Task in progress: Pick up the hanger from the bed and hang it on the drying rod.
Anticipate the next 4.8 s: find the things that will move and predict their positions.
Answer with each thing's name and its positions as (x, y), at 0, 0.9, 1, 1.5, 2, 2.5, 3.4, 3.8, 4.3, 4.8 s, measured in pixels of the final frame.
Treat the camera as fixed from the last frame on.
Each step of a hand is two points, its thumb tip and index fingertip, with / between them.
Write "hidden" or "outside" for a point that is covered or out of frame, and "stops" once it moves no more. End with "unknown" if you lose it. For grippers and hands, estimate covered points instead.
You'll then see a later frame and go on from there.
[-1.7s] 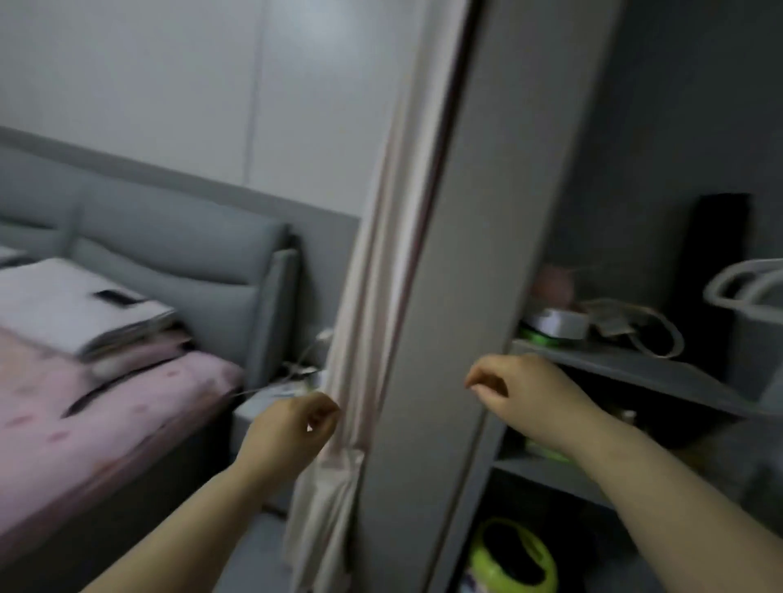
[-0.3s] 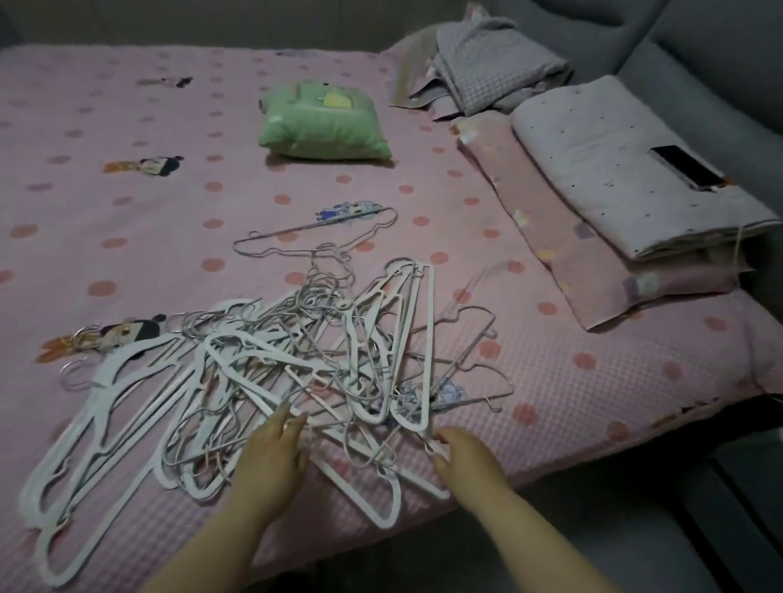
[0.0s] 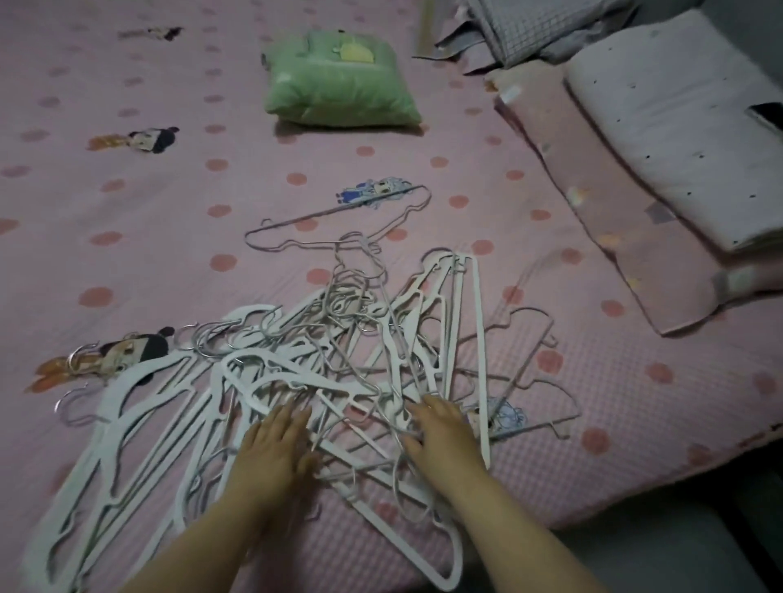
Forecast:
thin pale wire hanger: (379, 410) (379, 347) (387, 343) (435, 364) (398, 366) (382, 343) (400, 337) (391, 338) (427, 347) (559, 354)
thin grey wire hanger: (343, 224) (343, 224) (343, 224) (343, 224) (343, 224) (343, 224) (351, 229) (356, 222) (326, 234) (333, 230)
left hand: (321, 453)/(303, 390) (349, 367)/(337, 357) (378, 338)/(369, 337) (447, 344)/(457, 348) (366, 327)/(377, 335) (347, 315)/(356, 325) (342, 250)/(341, 250) (355, 235)/(355, 244) (319, 264)/(317, 260) (448, 293)/(449, 300)
right hand: (400, 424)/(402, 389) (410, 468)/(418, 430) (413, 479)/(423, 436) (470, 484)/(486, 456) (405, 447)/(415, 454) (356, 382)/(409, 330) (398, 404)/(436, 367) (402, 391)/(429, 324) (433, 404)/(472, 367) (530, 426)/(627, 372)

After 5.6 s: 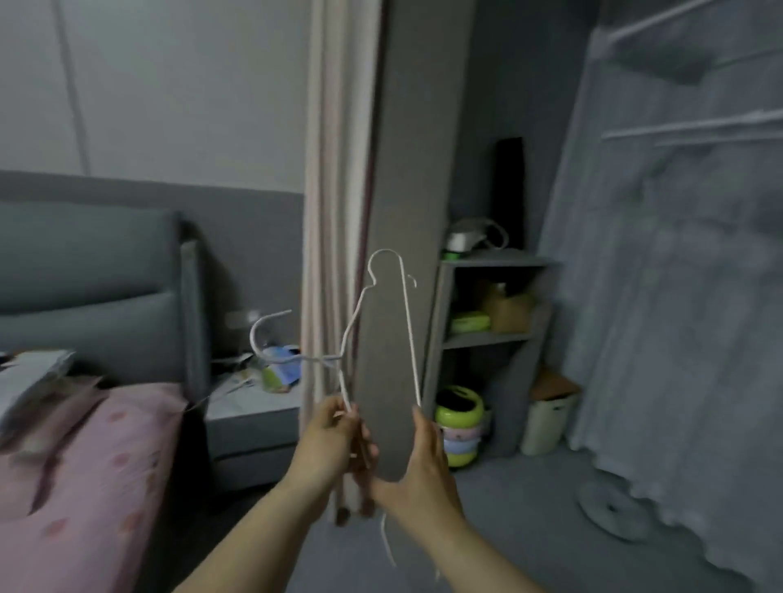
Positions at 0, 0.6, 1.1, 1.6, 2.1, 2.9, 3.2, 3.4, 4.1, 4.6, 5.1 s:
thin pale wire hanger: (382, 373) (690, 321) (715, 261) (745, 206) (731, 184) (730, 199) stops
left hand: (354, 406)/(358, 422) (651, 312)/(675, 324) (710, 226)/(721, 234) (762, 170)/(749, 175) (744, 151)/(727, 160) (738, 167)/(732, 172) (731, 168)/(718, 176) (726, 160)/(712, 164) (453, 333)/(456, 334) outside outside
right hand: (346, 463)/(411, 390) (777, 335)/outside outside outside outside outside outside outside (564, 293)/(581, 292) (257, 522)/(257, 524) outside

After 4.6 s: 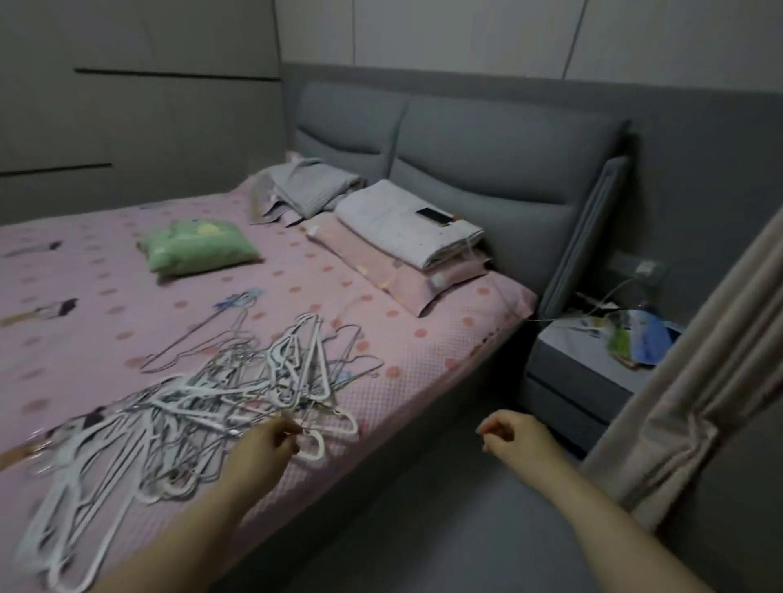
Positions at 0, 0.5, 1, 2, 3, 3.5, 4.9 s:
thin pale wire hanger: hidden (301, 385) (274, 386) (299, 318) outside hidden hidden
left hand: (292, 436)/(300, 426) (230, 412)/(218, 395) (231, 384)/(223, 380) (259, 337)/(259, 334) outside unknown
right hand: (482, 440)/(476, 439) (326, 372)/(324, 376) (265, 379)/(273, 378) (326, 321)/(328, 327) outside unknown

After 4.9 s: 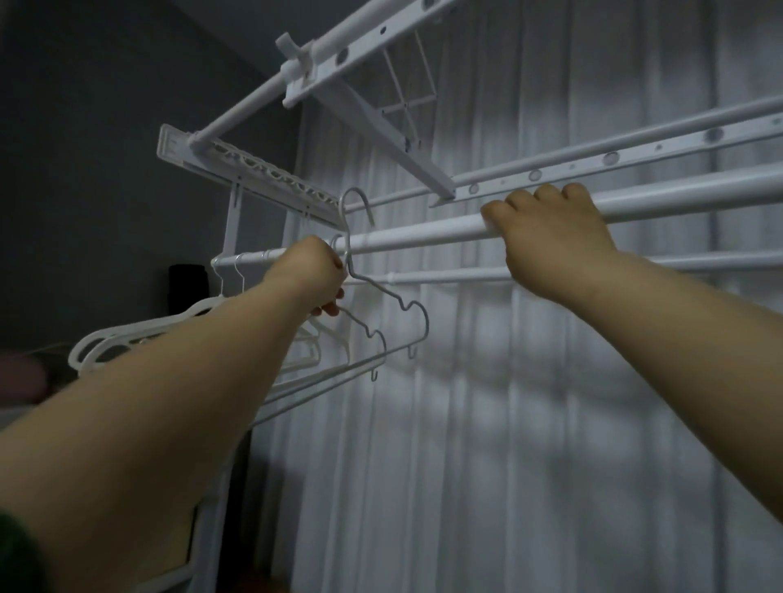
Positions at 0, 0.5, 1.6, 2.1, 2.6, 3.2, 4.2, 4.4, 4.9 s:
thin pale wire hanger: (343, 333) (362, 360) stops
left hand: (342, 270)/(346, 292) (356, 297)/(356, 302) outside unknown
right hand: (519, 232)/(486, 196) (506, 240)/(482, 198) outside unknown

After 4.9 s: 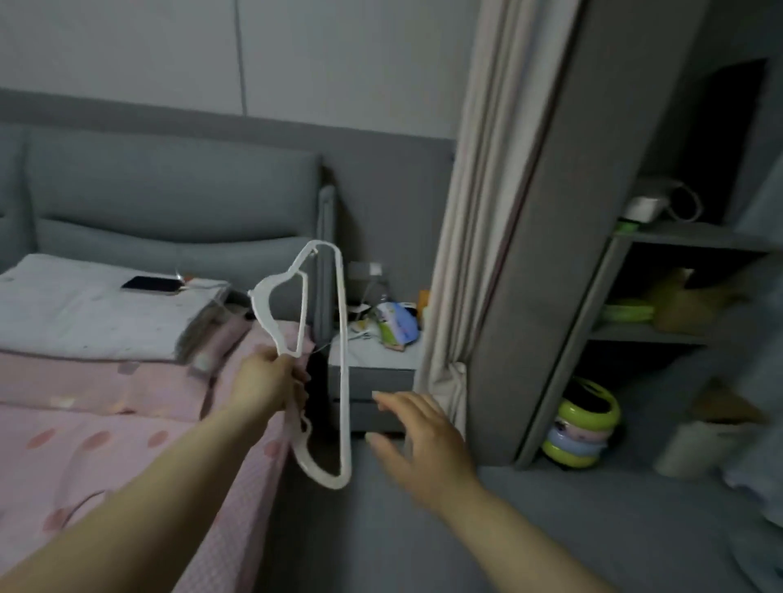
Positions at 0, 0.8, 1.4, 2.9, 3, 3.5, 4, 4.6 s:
white plastic hanger with metal hook: (306, 361) outside outside outside outside outside stops
left hand: (284, 362)/(303, 372) outside outside outside outside outside outside outside
right hand: (361, 429)/(364, 402) outside unknown

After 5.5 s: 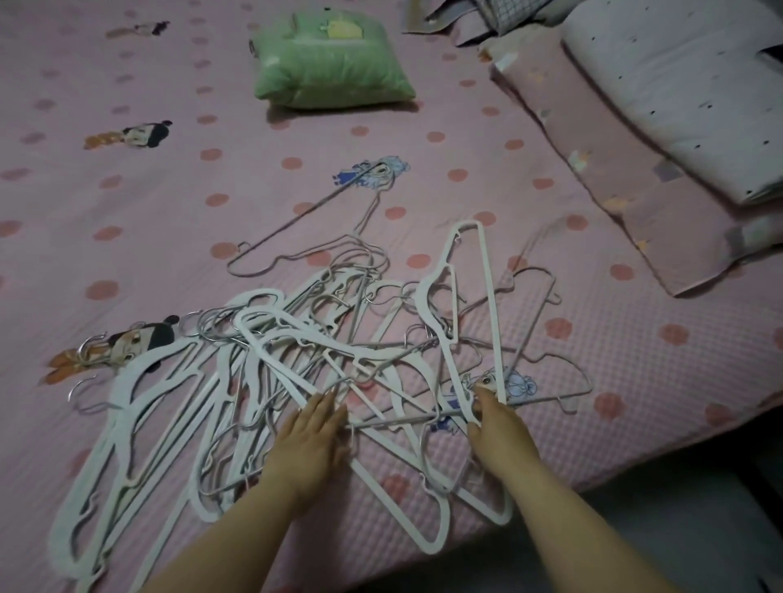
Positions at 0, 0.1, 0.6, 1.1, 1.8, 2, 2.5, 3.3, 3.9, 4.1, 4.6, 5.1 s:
white plastic hanger with metal hook: (462, 324) (462, 327) (506, 320) (724, 284) hidden hidden hidden hidden hidden hidden hidden hidden
left hand: (344, 444)/(345, 386) (342, 441)/(346, 386) (346, 423)/(350, 406) (746, 283)/(727, 312) unknown
right hand: (470, 419)/(469, 381) (467, 419)/(470, 386) (542, 388)/(544, 382) outside unknown

